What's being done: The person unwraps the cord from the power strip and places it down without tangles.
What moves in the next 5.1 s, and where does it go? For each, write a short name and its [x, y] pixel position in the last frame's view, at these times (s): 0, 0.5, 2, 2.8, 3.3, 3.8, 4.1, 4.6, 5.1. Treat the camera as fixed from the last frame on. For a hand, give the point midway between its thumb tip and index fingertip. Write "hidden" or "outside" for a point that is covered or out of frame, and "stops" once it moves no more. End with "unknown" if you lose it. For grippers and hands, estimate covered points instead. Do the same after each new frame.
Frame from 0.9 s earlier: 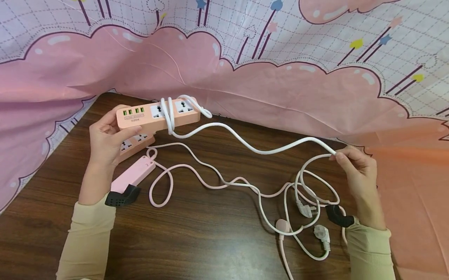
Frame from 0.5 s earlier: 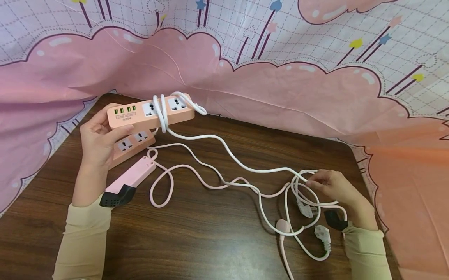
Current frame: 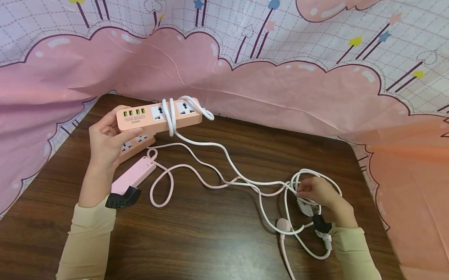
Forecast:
peach power strip with white cord: [159, 116] [164, 116] [177, 131] [159, 120] [144, 130] [101, 126] [82, 126] [81, 132] [82, 139]
left hand: [142, 119] [147, 120] [158, 131] [142, 123] [128, 131] [84, 126] [68, 129] [71, 137] [75, 143]
right hand: [299, 193] [290, 182] [236, 133] [277, 140] [346, 135] [373, 153] [376, 159] [361, 154] [325, 161]

